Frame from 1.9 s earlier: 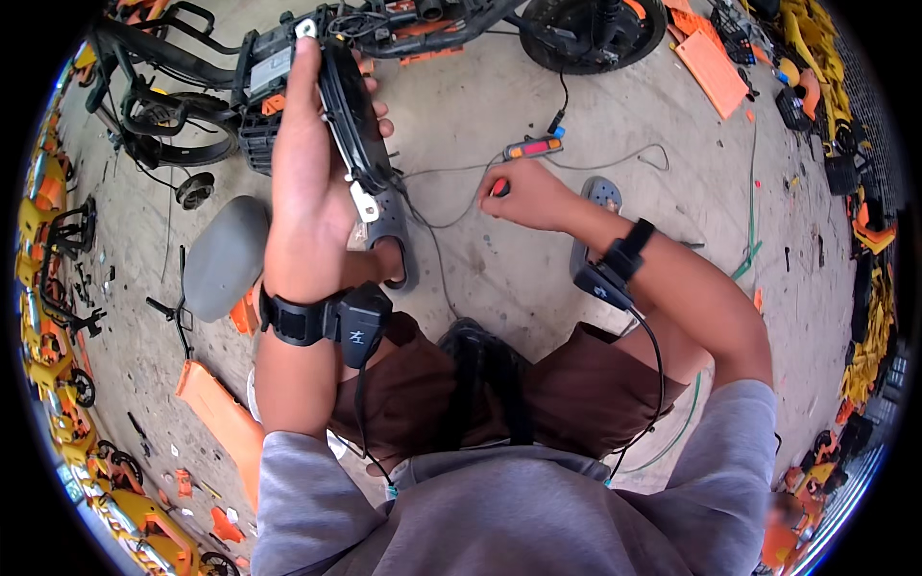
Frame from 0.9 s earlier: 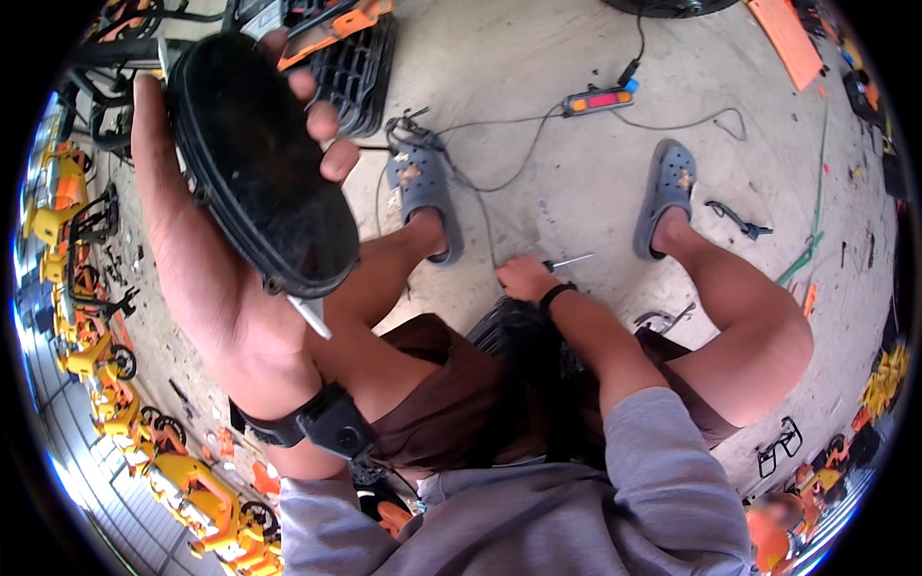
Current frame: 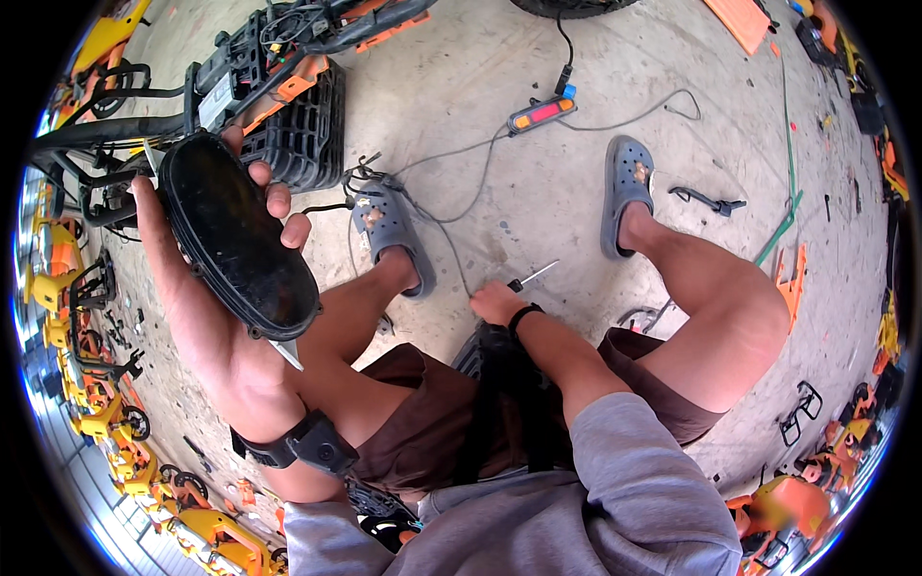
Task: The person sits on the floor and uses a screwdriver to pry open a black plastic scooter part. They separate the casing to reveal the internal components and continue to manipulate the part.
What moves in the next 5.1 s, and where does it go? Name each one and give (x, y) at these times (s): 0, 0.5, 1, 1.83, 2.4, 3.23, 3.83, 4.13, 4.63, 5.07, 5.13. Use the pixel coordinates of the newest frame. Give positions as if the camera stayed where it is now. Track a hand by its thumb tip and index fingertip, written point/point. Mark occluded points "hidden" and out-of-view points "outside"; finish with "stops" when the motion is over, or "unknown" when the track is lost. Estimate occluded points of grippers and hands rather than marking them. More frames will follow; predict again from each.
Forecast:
black oval scooter display unit with white bracket: (238, 238) (234, 235) (278, 202) (338, 190) (336, 195) (343, 198) (374, 186) (365, 192) (318, 222) (301, 218) (303, 216)
screwdriver with black and red handle: (516, 285) (544, 256) (541, 105) (636, 109) (582, 123) (580, 112) (603, 102) (591, 105) (529, 109) (467, 109) (475, 111)
left hand: (147, 186)/(240, 128) (144, 189)/(227, 131) (189, 159)/(278, 102) (226, 126)/(345, 73) (237, 129)/(336, 85) (268, 122)/(338, 88) (313, 100)/(357, 80) (302, 106)/(347, 82) (260, 135)/(308, 109) (216, 145)/(274, 113) (218, 145)/(275, 113)
right hand: (483, 308)/(485, 308) (513, 245)/(517, 241) (553, 61)/(550, 62) (823, 125)/(769, 94) (787, 104)/(719, 86) (737, 77)/(681, 87) (724, 71)/(671, 81) (722, 79)/(675, 52) (689, 81)/(642, 47) (592, 82)/(585, 28) (603, 77)/(590, 24)

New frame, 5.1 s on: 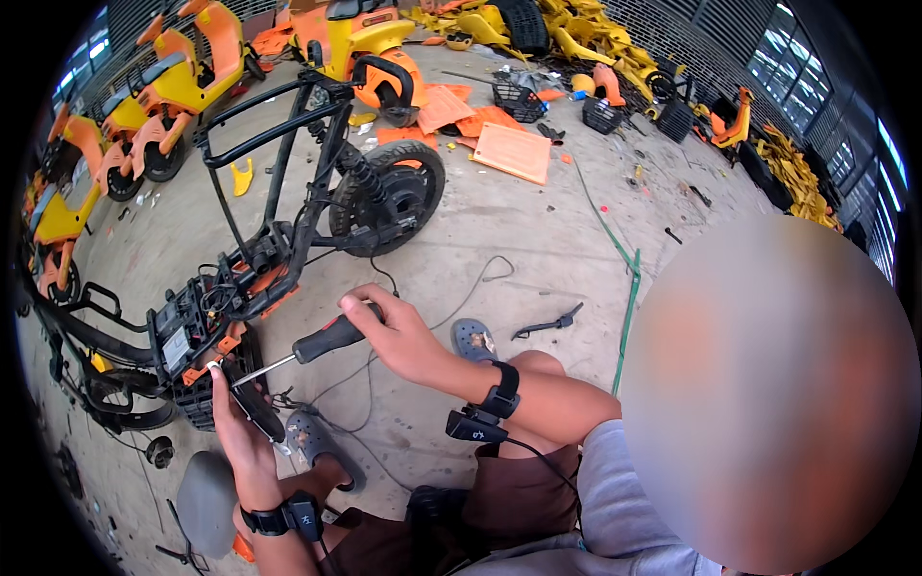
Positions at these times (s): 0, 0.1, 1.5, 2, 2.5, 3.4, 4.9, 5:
black oval scooter display unit with white bracket: (256, 410) (257, 410) (269, 393) (264, 393) (275, 392) (274, 392) (294, 405) (297, 405)
screwdriver with black and red handle: (310, 347) (311, 347) (341, 320) (333, 327) (346, 315) (361, 293) (309, 367) (314, 370)
left hand: (211, 369)/(233, 357) (212, 369)/(233, 357) (237, 367)/(254, 357) (228, 369)/(249, 355) (236, 365)/(258, 350) (235, 368)/(264, 353) (271, 363)/(283, 353) (276, 364)/(287, 355)
right hand: (348, 319)/(346, 293) (348, 317)/(345, 292) (385, 279)/(372, 273) (382, 297)/(372, 262) (398, 280)/(383, 247) (408, 267)/(410, 228) (307, 377)/(314, 366) (312, 377)/(319, 368)

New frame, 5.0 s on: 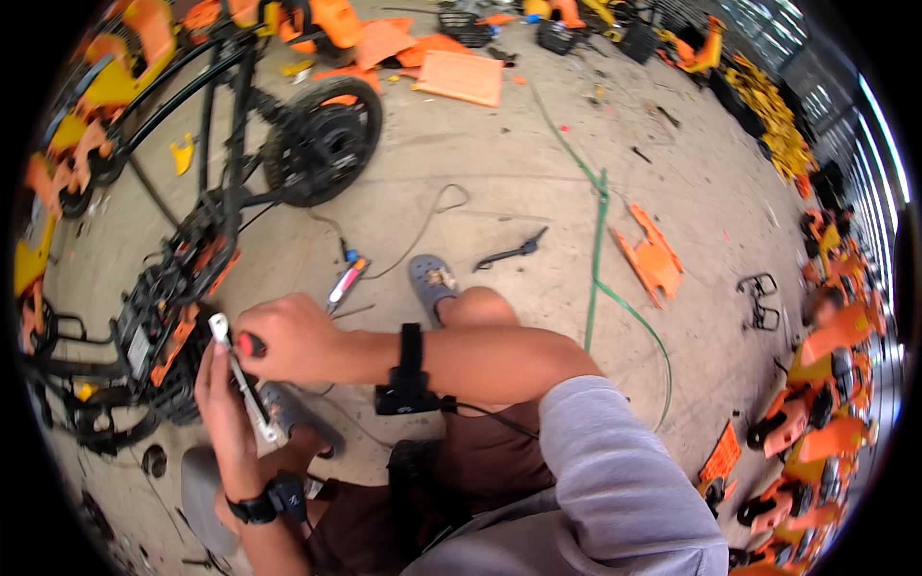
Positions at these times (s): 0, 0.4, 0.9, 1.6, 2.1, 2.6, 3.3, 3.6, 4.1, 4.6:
black oval scooter display unit with white bracket: (246, 383) (253, 378) (254, 377) (256, 375) (257, 377) (271, 364) (232, 357) (205, 390) stops
screwdriver with black and red handle: (251, 344) (268, 335) (275, 339) (278, 334) (278, 338) (294, 316) (307, 326) (390, 339) (422, 385) (347, 298)
left hand: (216, 344)/(229, 331) (229, 343)/(235, 328) (232, 346)/(233, 329) (236, 343)/(230, 326) (238, 343)/(234, 327) (247, 328)/(244, 312) (194, 320)/(227, 321) (152, 362)/(184, 341) (164, 359)/(192, 343) (159, 361)/(188, 332)
right hand: (249, 352)/(255, 340) (251, 351)/(253, 336) (253, 353)/(250, 338) (256, 349)/(253, 333) (259, 349)/(253, 333) (273, 328)/(273, 317) (297, 333)/(304, 330) (380, 345)/(386, 343) (405, 374)/(406, 375) (338, 278)/(334, 279)

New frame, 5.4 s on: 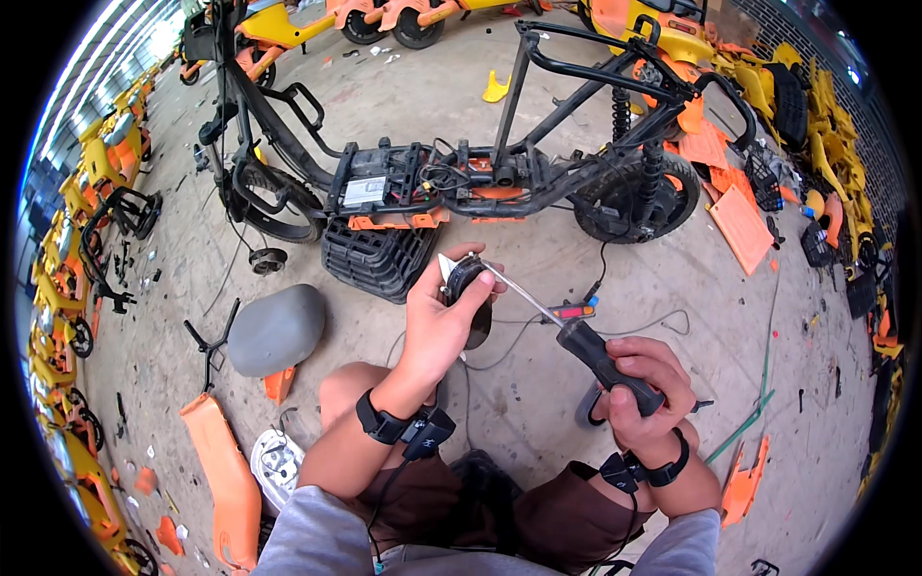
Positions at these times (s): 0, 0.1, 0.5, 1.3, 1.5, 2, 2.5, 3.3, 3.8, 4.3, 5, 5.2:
black oval scooter display unit with white bracket: (470, 292) (470, 293) (460, 288) (453, 282) (453, 284) (453, 284) (478, 282) (470, 286) (464, 288) (464, 289) (466, 289) (473, 292)
screwdriver with black and red handle: (579, 338) (577, 337) (571, 325) (572, 314) (574, 313) (574, 315) (594, 315) (580, 303) (584, 302) (584, 299) (587, 302) (598, 305)
right hand: (607, 389)/(617, 361) (605, 387)/(615, 360) (619, 362)/(615, 333) (613, 332)/(615, 309) (617, 332)/(622, 307) (615, 340)/(633, 303) (638, 333)/(650, 294) (633, 313)/(641, 279) (638, 310)/(642, 280) (644, 316)/(653, 277) (648, 312)/(654, 278) (647, 323)/(658, 279)

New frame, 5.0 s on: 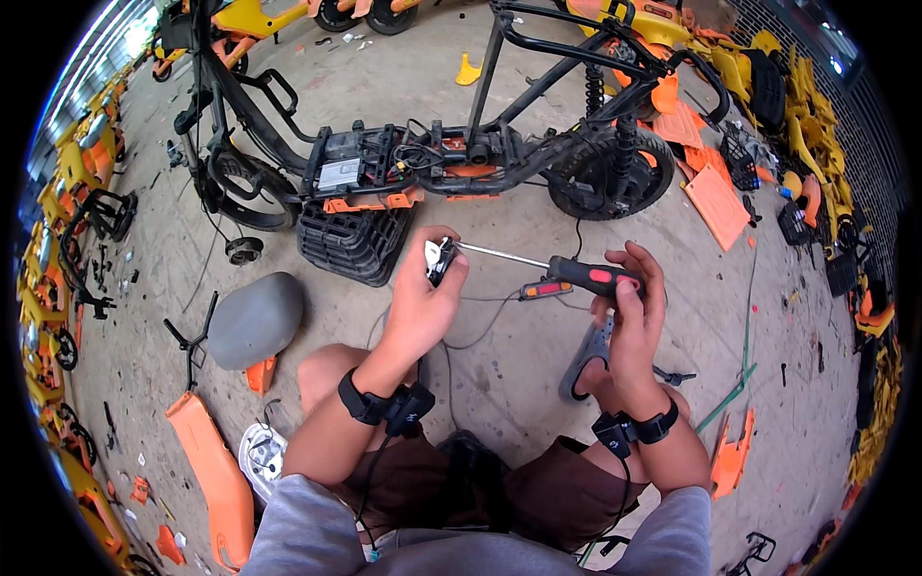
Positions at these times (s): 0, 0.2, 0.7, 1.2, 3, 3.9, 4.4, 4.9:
black oval scooter display unit with white bracket: (441, 261) (448, 264) (438, 265) (462, 293) (433, 297) stops
screwdriver with black and red handle: (563, 269) (574, 272) (573, 270) (556, 296) (445, 247) stops
left hand: (464, 259)/(457, 243) (466, 261)/(457, 247) (465, 266)/(457, 254) (490, 294)/(496, 244) (438, 279)/(441, 219) stops
right hand: (625, 277)/(629, 244) (624, 288)/(634, 245) (634, 272)/(649, 242) (553, 314)/(566, 286) (602, 537)/(623, 503) (599, 535)/(619, 502) (596, 526)/(614, 495) (596, 526)/(614, 495)

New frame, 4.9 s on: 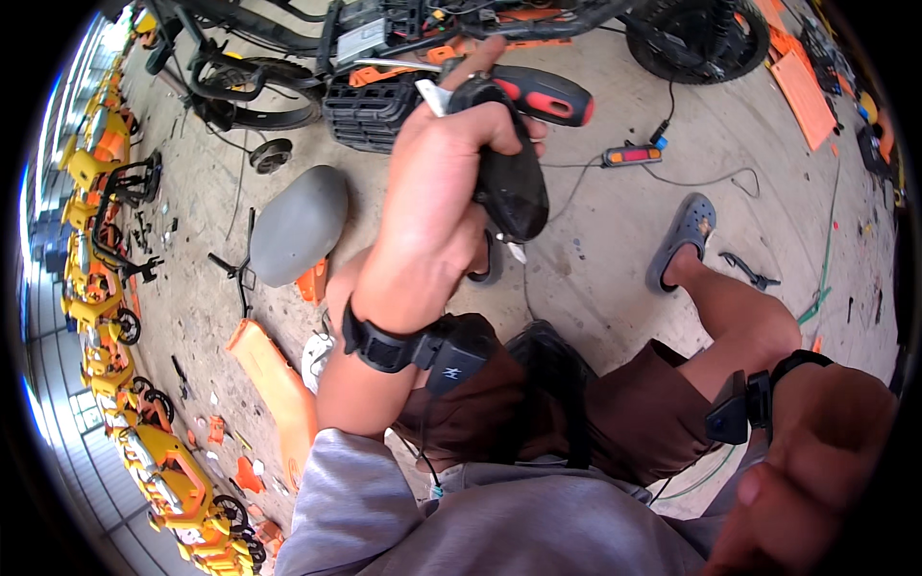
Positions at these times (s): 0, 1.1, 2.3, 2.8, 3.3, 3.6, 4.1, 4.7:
black oval scooter display unit with white bracket: (506, 170) (515, 181) (513, 177) (514, 178) (516, 178) (514, 179) (516, 179) (528, 176)
screwdriver with black and red handle: (519, 86) (530, 94) (534, 92) (529, 96) (531, 93) (534, 96) (537, 97) (550, 95)
left hand: (517, 136)/(504, 55) (520, 134)/(530, 104) (514, 132)/(517, 90) (522, 133)/(531, 107) (523, 132)/(533, 87) (515, 134)/(529, 92) (520, 135)/(531, 84) (534, 135)/(540, 63)
right hand: (709, 533)/(741, 495) (687, 536)/(717, 502) (682, 533)/(710, 500) (682, 535)/(710, 504) (688, 532)/(716, 500) (673, 533)/(698, 503) (675, 533)/(702, 504) (686, 528)/(714, 500)

